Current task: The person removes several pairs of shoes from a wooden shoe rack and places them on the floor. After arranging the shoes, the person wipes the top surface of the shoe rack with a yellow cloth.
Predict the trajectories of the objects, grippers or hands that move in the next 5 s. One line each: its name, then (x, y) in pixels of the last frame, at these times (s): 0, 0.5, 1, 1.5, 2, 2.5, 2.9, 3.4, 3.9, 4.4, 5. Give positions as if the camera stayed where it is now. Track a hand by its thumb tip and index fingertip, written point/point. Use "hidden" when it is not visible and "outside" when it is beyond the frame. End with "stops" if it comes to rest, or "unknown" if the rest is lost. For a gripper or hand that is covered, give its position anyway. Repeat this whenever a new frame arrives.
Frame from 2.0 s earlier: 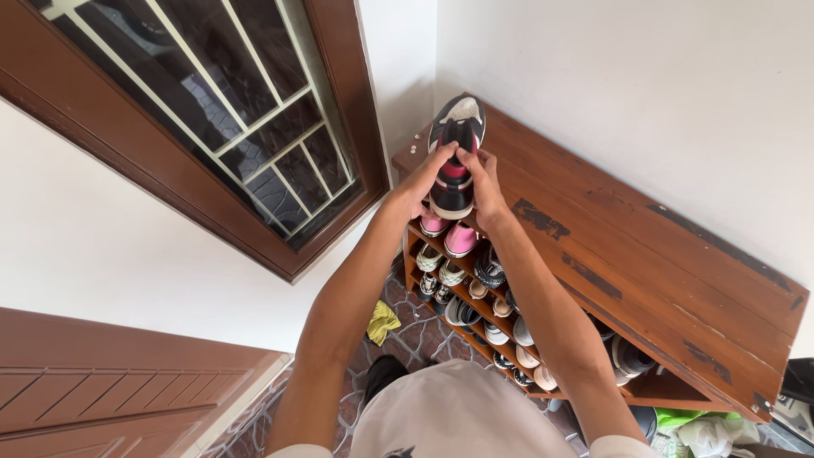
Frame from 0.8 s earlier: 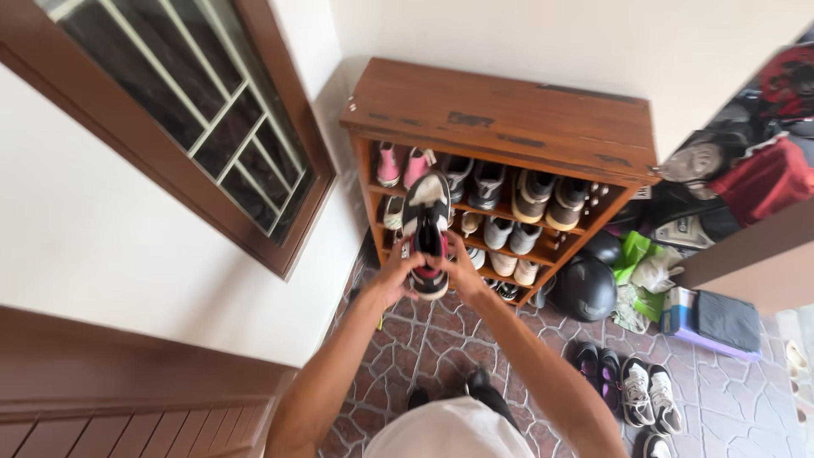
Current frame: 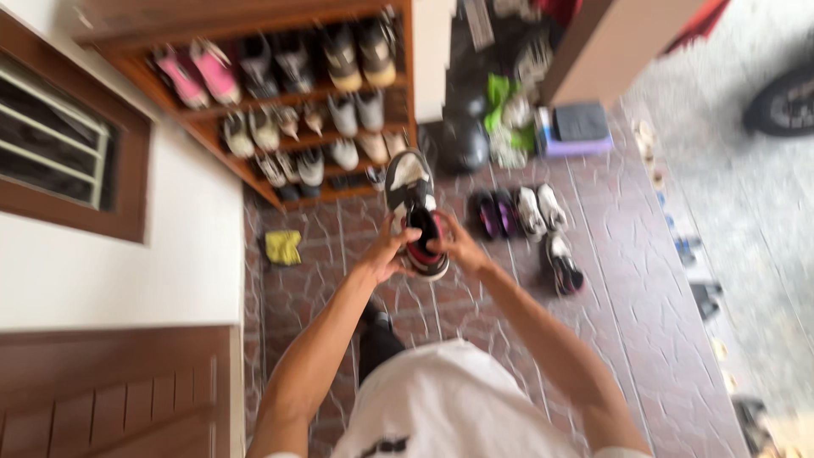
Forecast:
black, white and red sneaker: (415, 214) (501, 233) (537, 250) (547, 259) (561, 276) (540, 275) (535, 271) (533, 262) (532, 261) (536, 267) (535, 260)
left hand: (415, 233)/(400, 210) (546, 258)/(515, 231) (594, 253)/(589, 259) (615, 252)/(602, 260) (620, 261)/(616, 267) (576, 264)/(573, 268) (565, 264)/(564, 268) (561, 265)/(560, 271) (560, 264)/(559, 267) (564, 261)/(554, 260) (583, 300)/(570, 300)
right hand: (432, 247)/(435, 214) (549, 267)/(552, 241) (594, 263)/(595, 250) (622, 256)/(616, 243) (634, 260)/(628, 246) (584, 261)/(580, 252) (569, 264)/(567, 257) (567, 262)/(564, 251) (565, 261)/(563, 251) (572, 264)/(571, 258) (595, 296)/(590, 289)

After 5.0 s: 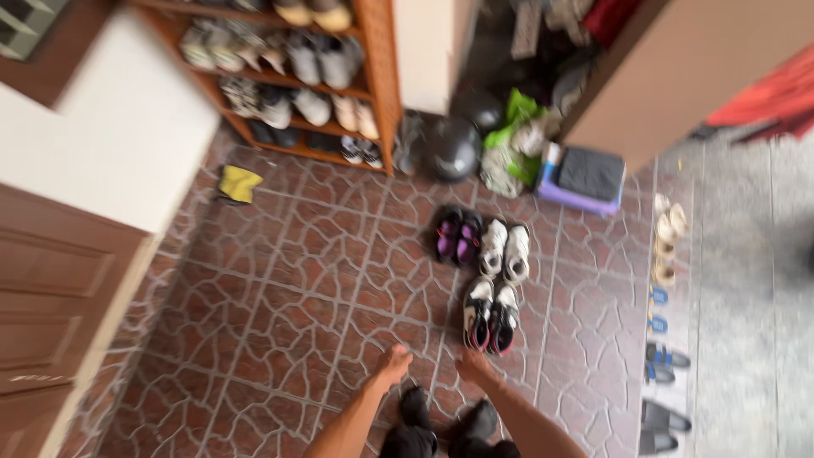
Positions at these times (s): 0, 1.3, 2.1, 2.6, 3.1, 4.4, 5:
yellow cloth: (238, 183) (238, 183) (238, 183) (238, 183) (238, 183) (245, 193) (201, 162)
left hand: (418, 349)/(412, 344) (207, 272)/(211, 266) (134, 198)/(136, 196) (139, 191)/(143, 192) (189, 190)/(187, 192) (232, 182)/(226, 181) (181, 147)/(181, 150)
right hand: (453, 358)/(455, 349) (323, 211)/(319, 208) (233, 158)/(234, 156) (217, 152)/(220, 152) (224, 163)/(229, 166) (244, 182)/(251, 182) (196, 145)/(207, 141)

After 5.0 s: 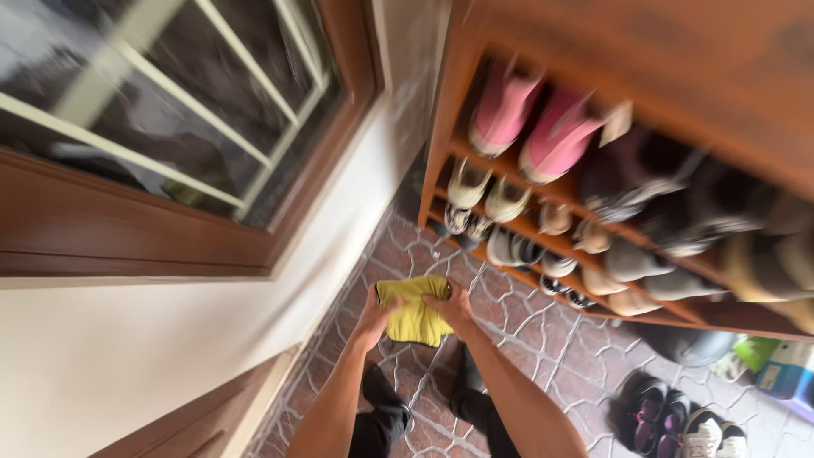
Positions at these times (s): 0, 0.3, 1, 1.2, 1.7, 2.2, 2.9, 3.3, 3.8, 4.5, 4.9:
yellow cloth: (415, 309) (429, 268) outside outside outside outside outside outside outside outside outside
left hand: (400, 299)/(390, 288) (416, 270)/(389, 233) outside outside outside outside outside outside outside outside outside
right hand: (422, 298)/(431, 282) (455, 253)/(464, 230) outside outside outside outside outside outside outside outside outside

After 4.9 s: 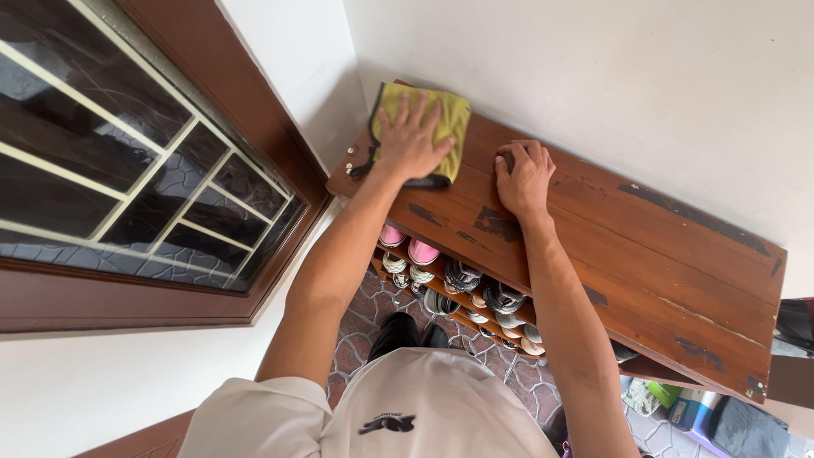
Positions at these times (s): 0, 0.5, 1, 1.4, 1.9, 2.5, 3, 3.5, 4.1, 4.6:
yellow cloth: (420, 135) (397, 134) (423, 176) (420, 131) (436, 188) (436, 207) (429, 162) (448, 183) (417, 214) (449, 173)
left hand: (454, 138)/(439, 102) (431, 134)/(415, 100) (452, 192)/(445, 150) (454, 134)/(439, 98) (453, 173)/(450, 142) (375, 148)/(373, 122) (372, 147)/(372, 122) stops
right hand: (500, 160)/(502, 152) (501, 158)/(501, 150) (501, 158)/(500, 151) (503, 154)/(501, 149) (499, 156)/(501, 150) (400, 200)/(436, 173) (392, 148)/(431, 124) (412, 164)/(458, 143) (383, 208)/(424, 177) (415, 153)/(459, 130)

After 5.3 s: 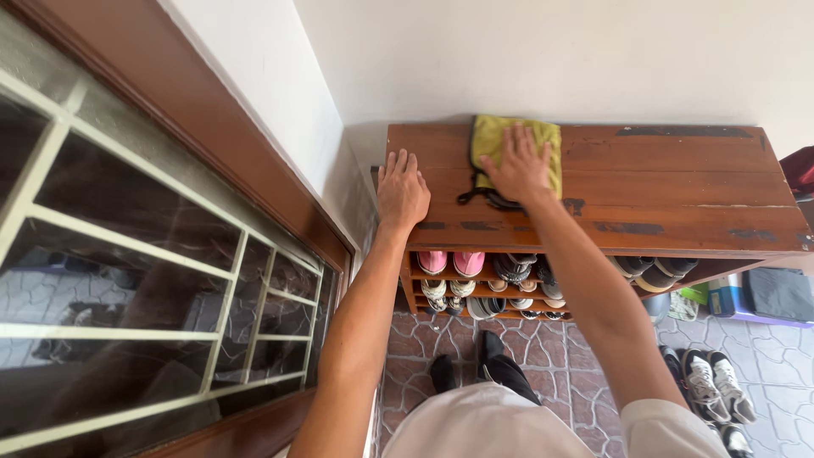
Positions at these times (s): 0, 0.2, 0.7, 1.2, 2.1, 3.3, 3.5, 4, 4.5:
yellow cloth: (516, 160) (477, 174) (513, 203) (505, 211) (558, 156) (537, 186) (539, 156) (553, 199) (565, 165)
left hand: (416, 176)/(409, 157) (417, 176)/(411, 158) (419, 176)/(412, 158) (440, 177)/(432, 159) (594, 166)/(559, 134) (575, 192)/(543, 154) (578, 158)/(542, 128) (588, 210)/(558, 173) (601, 174)/(571, 141)
right hand: (480, 156)/(506, 126) (444, 179)/(462, 145) (482, 209)/(502, 171) (477, 217)/(490, 179) (638, 160)/(648, 139) (637, 163)/(649, 143) stops

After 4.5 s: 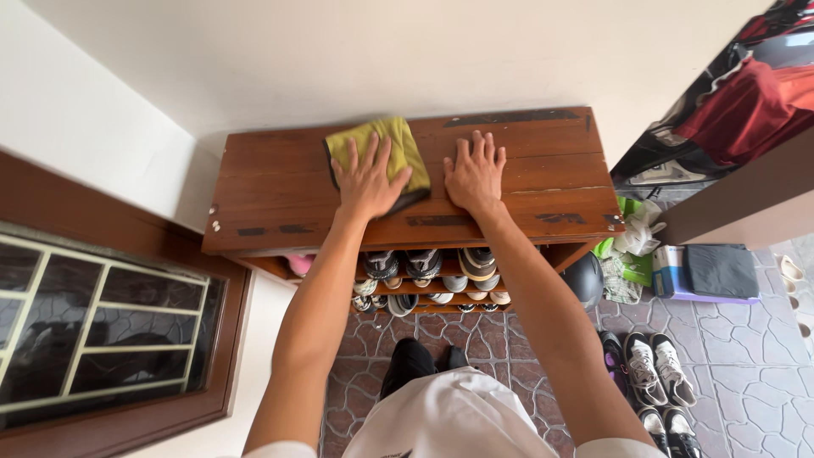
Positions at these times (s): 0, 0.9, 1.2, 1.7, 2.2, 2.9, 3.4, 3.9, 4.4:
yellow cloth: (378, 164) (374, 191) (346, 164) (371, 190) (371, 146) (372, 206) (428, 216) (380, 192) (401, 171)
left hand: (409, 171)/(386, 139) (404, 204)/(386, 167) (377, 169)/(355, 138) (400, 204)/(384, 167) (403, 151)/(382, 120) (306, 161)/(299, 141) (327, 171)/(316, 147) (323, 175)/(313, 148) (321, 178)/(310, 153)
right hand: (448, 162)/(463, 142) (452, 161)/(456, 145) (452, 160)/(457, 146) (453, 159)/(457, 143) (455, 158)/(455, 143) (351, 202)/(378, 171) (390, 213)/(431, 183) (350, 190)/(373, 160) (367, 166)/(399, 140)

